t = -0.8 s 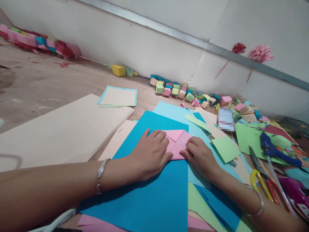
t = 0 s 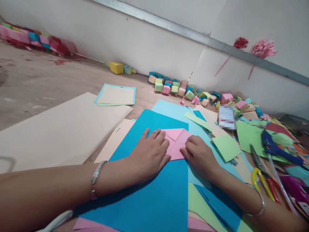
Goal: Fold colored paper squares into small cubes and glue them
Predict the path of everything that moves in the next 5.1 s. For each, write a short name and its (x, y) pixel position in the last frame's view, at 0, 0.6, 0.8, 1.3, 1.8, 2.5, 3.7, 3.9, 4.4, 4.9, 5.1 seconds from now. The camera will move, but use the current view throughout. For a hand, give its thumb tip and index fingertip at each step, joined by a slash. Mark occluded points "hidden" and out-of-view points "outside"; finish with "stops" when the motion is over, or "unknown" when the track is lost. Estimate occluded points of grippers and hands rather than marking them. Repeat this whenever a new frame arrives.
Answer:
left hand: (170, 154)/(166, 149) (170, 157)/(164, 150) (170, 158)/(163, 151) (168, 158)/(164, 150) (160, 149)/(168, 141) (171, 161)/(169, 159) (176, 160)/(168, 158) (175, 161)/(168, 158) (175, 162)/(175, 158) (176, 163)/(179, 156) (176, 163)/(179, 155)
right hand: (182, 147)/(186, 154) (182, 161)/(172, 161) (190, 161)/(181, 162) (202, 158)/(193, 161) (203, 144)/(197, 145) (188, 162)/(190, 162) (182, 153)/(191, 158) (182, 153)/(190, 158) (180, 155)/(191, 154) (180, 159)/(191, 154) (193, 147)/(196, 150)

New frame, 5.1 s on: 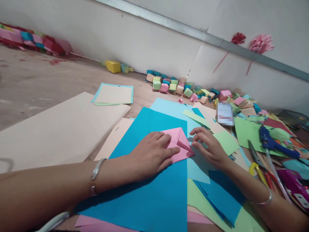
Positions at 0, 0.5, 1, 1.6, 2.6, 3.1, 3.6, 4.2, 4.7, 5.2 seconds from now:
pink folded paper: (177, 144) (177, 144) (177, 145) (177, 145) (177, 145) (178, 145) (176, 145) (176, 140) stops
left hand: (175, 160)/(178, 152) (174, 160)/(179, 152) (174, 160)/(180, 151) (174, 160)/(180, 151) (170, 162)/(180, 151) (170, 162)/(180, 152) (169, 161)/(181, 154) (172, 162)/(171, 154) (166, 148)/(162, 153) (167, 142)/(165, 145)
right hand: (191, 144)/(194, 147) (190, 154)/(195, 153) (198, 157)/(189, 159) (198, 165)/(188, 164) (181, 179)/(173, 168) (194, 169)/(188, 165) (195, 155)/(190, 152) (192, 156)/(191, 161) (188, 152)/(183, 153) (185, 144)/(187, 150)

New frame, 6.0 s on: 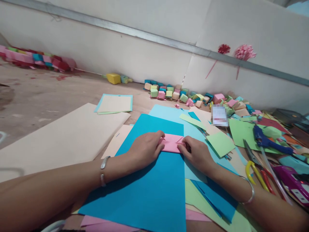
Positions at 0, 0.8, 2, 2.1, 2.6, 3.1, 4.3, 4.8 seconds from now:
pink folded paper: (171, 143) (170, 145) (175, 143) (176, 142) (177, 140) (182, 135) (176, 133) (176, 133)
left hand: (163, 143)/(163, 139) (162, 148)/(171, 131) (174, 146)/(172, 142) (173, 142)/(172, 141) (172, 136)/(172, 143) (172, 147)/(165, 144) (168, 137)/(161, 139) (168, 137)/(159, 136)
right hand: (179, 145)/(184, 148) (179, 146)/(178, 131) (182, 145)/(179, 141) (182, 146)/(179, 142) (184, 144)/(182, 140) (187, 140)/(187, 138) (186, 142)/(192, 147) (184, 142)/(192, 145)

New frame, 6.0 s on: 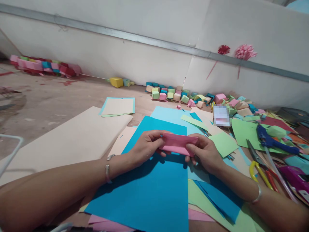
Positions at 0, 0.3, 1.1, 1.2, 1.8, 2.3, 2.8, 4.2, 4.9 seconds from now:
pink folded paper: (179, 144) (177, 143) (174, 150) (171, 148) (170, 144) (171, 153) (177, 155) (181, 164) (179, 161)
left hand: (169, 141)/(174, 137) (165, 137)/(171, 136) (179, 157)/(178, 141) (180, 158)/(180, 146) (171, 150)/(177, 146) (173, 158)/(177, 153) (174, 164)/(176, 157) (177, 166)/(175, 164) (179, 162)/(177, 162)
right hand: (187, 146)/(184, 140) (190, 148)/(185, 147) (181, 152)/(177, 153) (176, 152)/(173, 154) (190, 149)/(186, 144) (181, 156)/(178, 156) (188, 158)/(184, 162) (192, 160)/(188, 158) (177, 163)/(178, 161)

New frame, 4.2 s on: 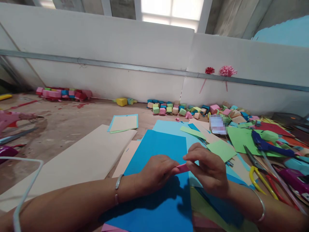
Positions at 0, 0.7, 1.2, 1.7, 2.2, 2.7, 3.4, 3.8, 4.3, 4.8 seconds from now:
pink folded paper: (181, 169) (179, 165) (172, 177) (182, 131) (176, 149) (178, 152) (176, 155) (180, 157) (182, 157) (182, 160)
left hand: (178, 171)/(177, 172) (179, 165)/(177, 167) (176, 157)/(172, 164) (169, 144)/(169, 141) (179, 154)/(179, 157) (183, 167)/(182, 161) (171, 158)/(178, 148) (171, 160)/(182, 152) (173, 166)/(183, 157) (171, 167)/(183, 162)
right hand: (189, 164)/(185, 161) (177, 168)/(179, 166) (178, 162)/(180, 166) (185, 144)/(187, 146) (177, 163)/(179, 166) (172, 166)/(176, 169) (190, 152)/(187, 154) (192, 156)/(193, 162) (194, 158)/(197, 165) (190, 155)/(195, 161)

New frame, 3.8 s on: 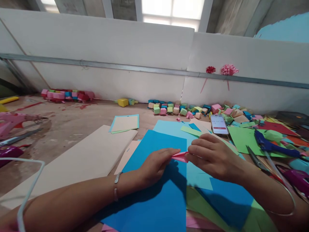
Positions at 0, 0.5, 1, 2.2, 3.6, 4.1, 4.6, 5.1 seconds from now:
left hand: (171, 161)/(182, 152) (172, 166)/(183, 157) (171, 167)/(183, 162) (176, 159)/(182, 156) (176, 158)/(175, 164) (172, 154)/(173, 156) (169, 156)/(173, 155) (169, 156)/(172, 158)
right hand: (191, 157)/(193, 162) (194, 158)/(196, 165) (190, 155)/(194, 161) (181, 163)/(184, 157) (184, 151)/(182, 148) (185, 146)/(184, 150) (184, 152)/(184, 156) (182, 154)/(182, 158)

